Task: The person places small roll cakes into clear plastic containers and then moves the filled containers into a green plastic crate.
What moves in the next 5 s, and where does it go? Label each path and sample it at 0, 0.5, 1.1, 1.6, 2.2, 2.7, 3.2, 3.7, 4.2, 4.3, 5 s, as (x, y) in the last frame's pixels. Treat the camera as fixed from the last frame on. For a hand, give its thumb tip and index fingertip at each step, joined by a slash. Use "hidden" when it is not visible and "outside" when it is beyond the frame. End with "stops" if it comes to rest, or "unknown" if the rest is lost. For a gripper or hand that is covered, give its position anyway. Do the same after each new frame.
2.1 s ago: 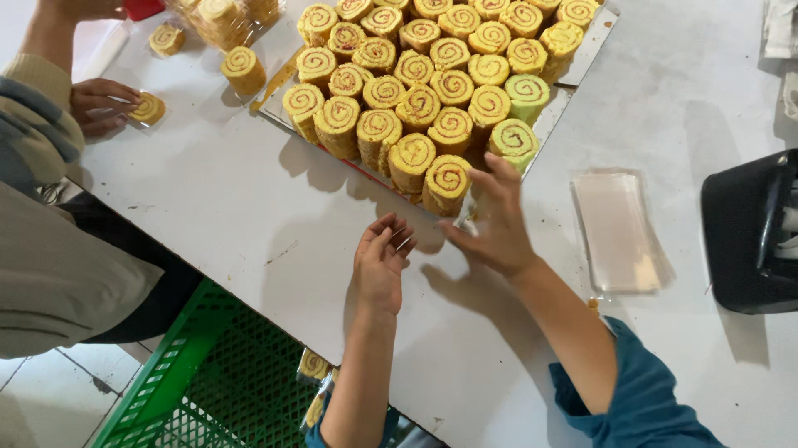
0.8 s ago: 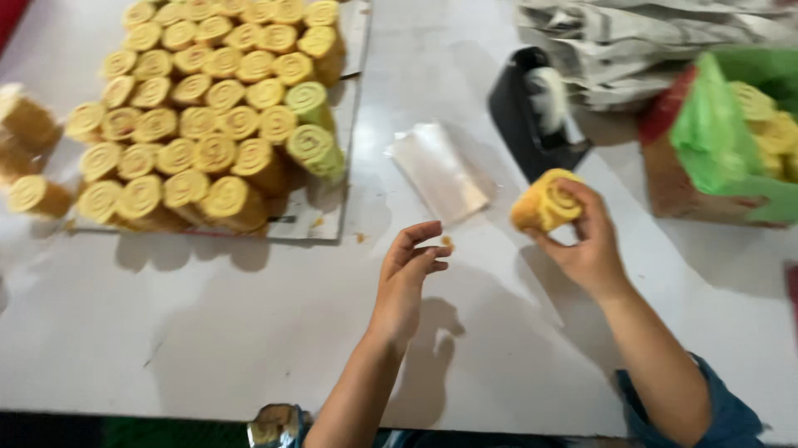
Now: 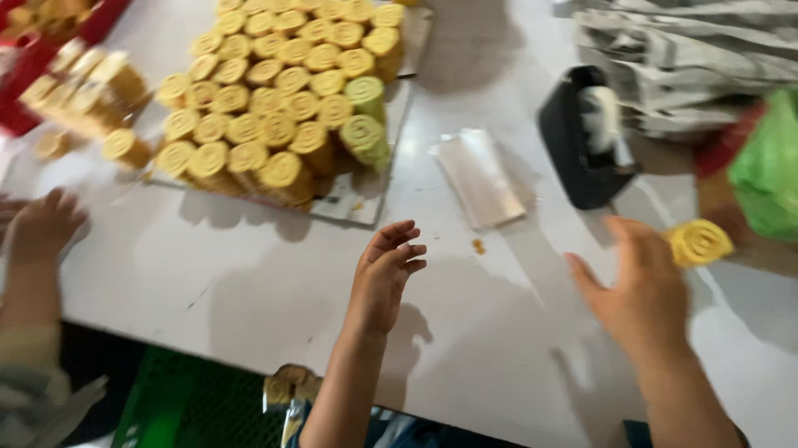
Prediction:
green and yellow roll cake: hidden hidden hidden hidden (217, 113) (217, 113) (284, 170) (288, 218) (567, 244) (606, 247) (667, 241)
left hand: (407, 249)/(411, 226) (249, 259)/(244, 241) (266, 211)/(255, 194) (288, 206)/(283, 168) (271, 217)/(266, 174) (324, 138)/(335, 133) (326, 159)/(325, 169) (308, 216)/(311, 207) (562, 243)/(546, 229) (603, 248)/(574, 230) (657, 243)/(619, 230)
right hand: (568, 259)/(606, 224) (291, 220)/(299, 176) (298, 198)/(321, 172) (275, 180)/(293, 170) (300, 188)/(313, 175) (447, 145)/(425, 160) (441, 165)/(417, 174) (510, 202)/(469, 205) (609, 292)/(609, 269) (646, 302)/(644, 284) (733, 320)/(707, 310)

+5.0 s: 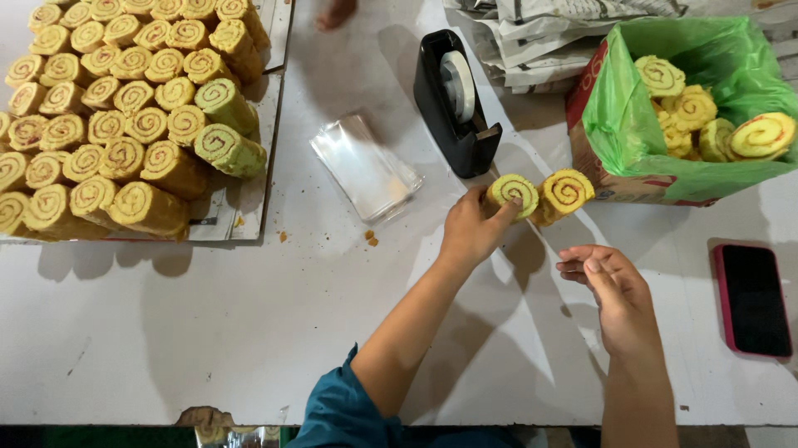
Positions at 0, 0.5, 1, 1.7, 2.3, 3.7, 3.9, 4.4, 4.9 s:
green and yellow roll cake: (512, 199) (513, 217) (260, 202) (210, 202) (146, 207) stops
yellow roll cake: (147, 209) (147, 209) (147, 209) (147, 209) (153, 212) (448, 236) (505, 205) (502, 192) (513, 196)
left hand: (517, 200)/(493, 192) (522, 229)/(486, 194) (267, 201)/(250, 196) (182, 215)/(195, 214) (58, 288)/(75, 277) (321, 264)/(332, 252) (457, 241)/(450, 209) (491, 208)/(476, 182) (448, 224)/(433, 184)
right hand: (589, 261)/(571, 255) (548, 228)/(518, 215) (302, 187)/(282, 198) (259, 182)/(258, 186) (156, 250)/(122, 209) (414, 275)/(447, 228) (471, 232)/(505, 196) (493, 225)/(501, 183) (475, 266)/(496, 223)

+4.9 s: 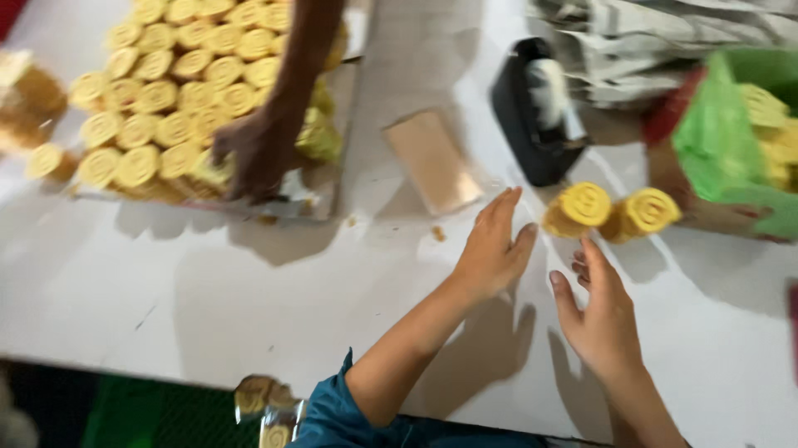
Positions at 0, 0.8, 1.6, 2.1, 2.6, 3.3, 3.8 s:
left hand: (531, 230)/(516, 189) (320, 327)/(291, 250) (239, 291)/(219, 233) (303, 252)/(322, 225) (312, 239)/(325, 228) (318, 228)/(321, 225) (323, 231)/(327, 226)
right hand: (554, 274)/(580, 234) (336, 206)/(254, 254) (362, 84)/(367, 61) (341, 59)/(338, 13) (315, 65)/(313, 14) (309, 67)/(311, 15) (330, 63)/(331, 12)

